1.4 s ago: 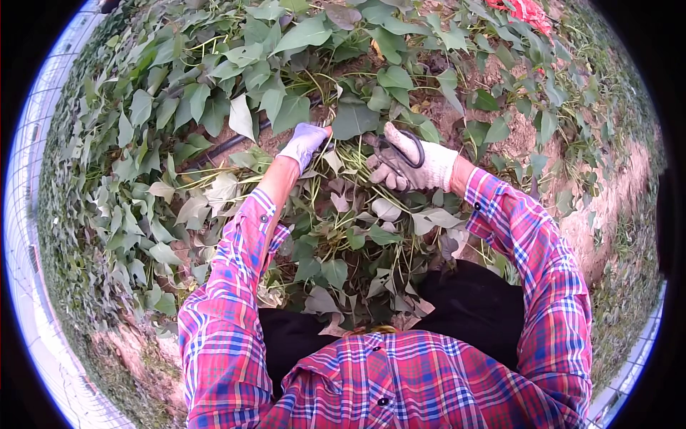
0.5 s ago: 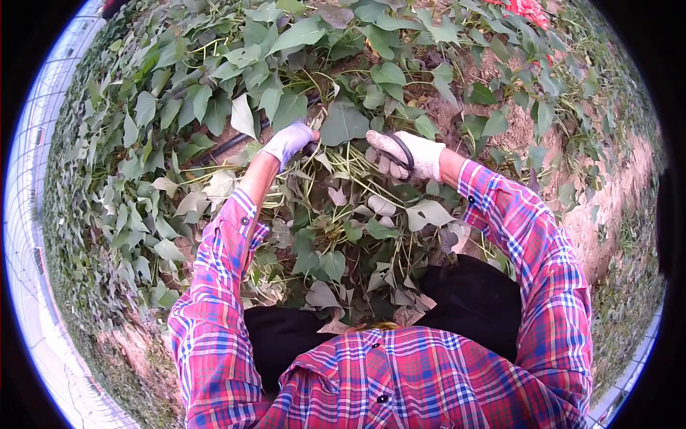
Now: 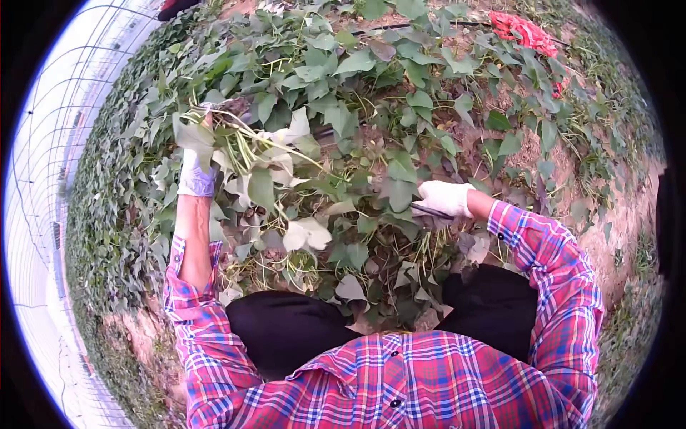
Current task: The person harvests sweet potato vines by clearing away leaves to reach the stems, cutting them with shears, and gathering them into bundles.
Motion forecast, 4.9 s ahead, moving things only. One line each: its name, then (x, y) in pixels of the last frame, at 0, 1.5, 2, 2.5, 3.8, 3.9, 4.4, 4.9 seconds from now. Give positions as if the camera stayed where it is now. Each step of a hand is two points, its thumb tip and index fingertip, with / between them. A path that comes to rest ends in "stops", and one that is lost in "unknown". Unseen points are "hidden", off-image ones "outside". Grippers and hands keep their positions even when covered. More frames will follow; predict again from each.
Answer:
dark metal shears: (420, 209) (464, 246) (469, 221) (480, 245) (474, 244) (470, 240) (453, 221) (411, 223)
bundle of cut sweet potato vines: (244, 150) (224, 209) (353, 229) (384, 236) (338, 238) (330, 239) (368, 261) (366, 260)
left hand: (214, 116)/(213, 110) (246, 186)/(260, 180) (382, 203)/(384, 197) (429, 221)/(426, 217) (348, 243)/(350, 234) (329, 232)/(333, 226) (393, 257)/(396, 248) (385, 229)/(379, 226)
right hand: (409, 212)/(424, 222) (460, 252)/(477, 246) (467, 223)/(479, 241) (480, 225)/(468, 254) (469, 247)/(466, 250) (466, 247)/(465, 248) (438, 214)/(444, 214) (401, 232)/(395, 227)

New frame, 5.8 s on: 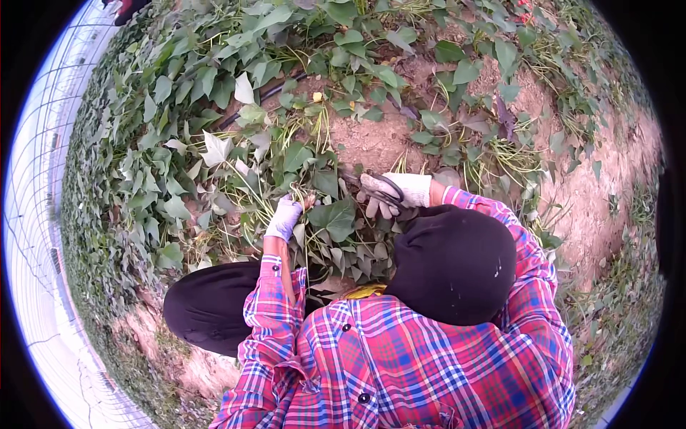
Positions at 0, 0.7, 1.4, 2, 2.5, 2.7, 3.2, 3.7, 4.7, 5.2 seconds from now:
dark metal shears: (373, 191) (376, 178) (356, 174) (369, 120) (243, 115) (231, 159) (230, 161) (241, 190) (344, 214) (336, 145)
bundle of cut sweet potato vines: (305, 214) (301, 211) (300, 209) (272, 200) (257, 253) (254, 249) (276, 243) (285, 264) (107, 261) (143, 233)
left hand: (313, 197)/(312, 193) (291, 186)/(291, 181) (302, 189)/(301, 184) (249, 181)/(247, 169) (242, 218)/(244, 176) (237, 209)/(241, 167) (260, 202)/(278, 170) (284, 235)/(295, 208) (57, 279)/(56, 269) (112, 236)/(107, 225)
right hand: (367, 179)/(364, 199) (366, 165)/(367, 192) (352, 156)/(347, 187) (358, 143)/(355, 144) (236, 163)/(242, 131) (247, 201)/(227, 158) (253, 202)/(239, 159) (265, 218)/(243, 180) (363, 216)/(362, 196) (345, 165)/(359, 154)

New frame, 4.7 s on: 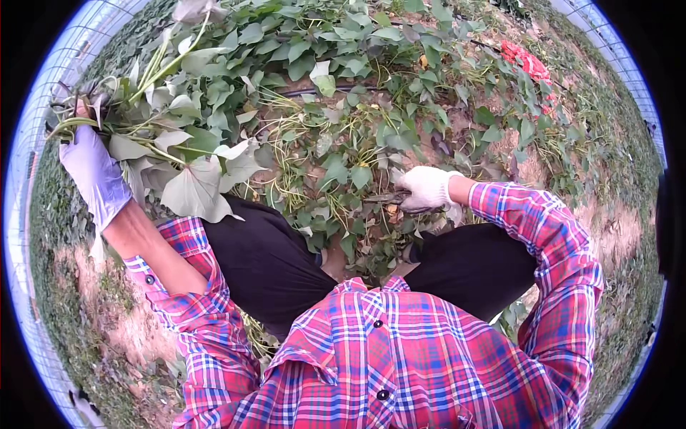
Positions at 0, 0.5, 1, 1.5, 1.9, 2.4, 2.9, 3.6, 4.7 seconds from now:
dark metal shears: (388, 197) (398, 145) (417, 109) (529, 133) (513, 156) (490, 115) (509, 145) (500, 154) (400, 84)
bundle of cut sweet potato vines: (145, 129) (207, 125) (241, 165) (258, 153) (375, 108) (363, 115) (418, 94) (403, 115) (355, 109)
left hand: (82, 103)/(83, 99) (172, 107)/(172, 95) (221, 125)/(226, 119) (245, 124)/(253, 118) (409, 97)/(406, 91) (378, 83)/(373, 86) (434, 81)/(436, 77) (421, 96)/(431, 92) (362, 75)/(366, 71)
right hand: (406, 202)/(405, 189) (402, 160)/(410, 159) (424, 124)/(432, 120) (538, 122)/(529, 126) (521, 145)/(507, 158) (494, 107)/(479, 121) (515, 142)/(503, 150) (500, 143)/(492, 150) (398, 87)/(400, 87)

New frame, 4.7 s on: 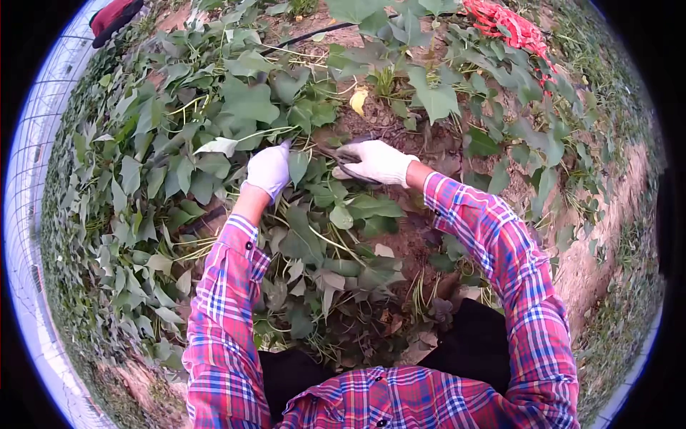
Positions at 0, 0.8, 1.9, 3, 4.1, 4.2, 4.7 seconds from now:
dark metal shears: (341, 157) (436, 136) (419, 120) (435, 147) (429, 142) (430, 140) (432, 137)
bundle of cut sweet potato vines: (295, 214) (343, 211) (359, 151) (302, 137) (363, 154) (361, 148) (347, 160)
left hand: (284, 157)/(287, 144) (370, 161)/(377, 145) (369, 91)/(378, 79) (278, 73)/(272, 64) (388, 104)/(402, 93) (384, 91)/(392, 84) (357, 113)/(372, 98)
right hand: (338, 173)/(343, 155) (435, 129)/(430, 144) (424, 102)/(404, 127) (438, 131)/(418, 151) (431, 124)/(415, 159) (428, 136)/(416, 152) (437, 122)/(410, 148)

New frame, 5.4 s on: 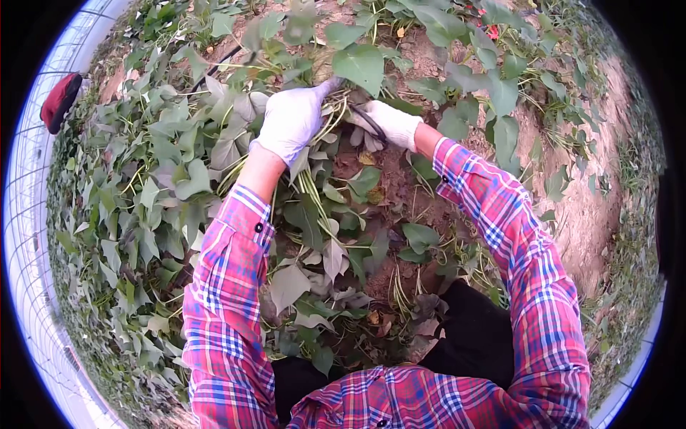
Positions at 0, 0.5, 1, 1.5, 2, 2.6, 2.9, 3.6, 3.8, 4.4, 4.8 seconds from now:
dark metal shears: (363, 119) (381, 110) (364, 113) (331, 34) (333, 68) (241, 98) (110, 411) outside (183, 376) (248, 343) (260, 359)
bundle of cut sweet potato vines: (302, 166) (288, 175) (288, 174) (287, 197) (283, 207) (263, 265) (239, 414) outside outside outside outside
left hand: (311, 109)/(329, 81) (280, 118)/(294, 94) (283, 123)/(294, 93) (289, 145)/(308, 116) (292, 180)/(303, 134) (228, 202)/(214, 143) (188, 415)/(144, 357) outside outside (225, 420)/(220, 416) (250, 422)/(242, 415)
right hand: (346, 110)/(355, 132) (362, 106)/(376, 131) (348, 111)/(365, 124) (336, 50)/(338, 36) (343, 65)/(339, 61) (268, 194)/(269, 91) outside/(106, 353) outside/(135, 408) (174, 387)/(182, 363) (239, 347)/(248, 342) (258, 368)/(265, 355)

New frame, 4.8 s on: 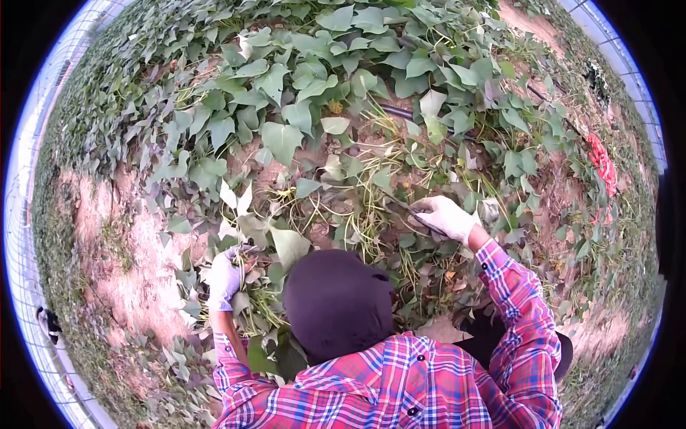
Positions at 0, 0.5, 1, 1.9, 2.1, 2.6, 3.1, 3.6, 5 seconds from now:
dark metal shears: (414, 214) (395, 220) (337, 203) (274, 193) (273, 193) (292, 206) (345, 222) (311, 189) (290, 223)
bundle of cut sweet potato vines: (255, 287) (221, 288) (241, 251) (251, 233) (253, 231) (231, 253) (205, 300) (278, 272) (262, 266)
left hand: (254, 261)/(252, 247) (187, 265)/(179, 248) (227, 215)/(226, 203) (233, 193)/(234, 191) (238, 191)/(239, 191) (212, 222)/(203, 218) (175, 277)/(171, 269) (265, 243)/(260, 232) (233, 243)/(230, 242)
right hand: (411, 218)/(411, 216) (384, 219)/(384, 212) (334, 209)/(339, 212) (262, 177)/(269, 201) (260, 180)/(269, 200) (279, 199)/(284, 209) (335, 230)/(339, 232) (304, 179)/(312, 199) (282, 220)/(288, 230)

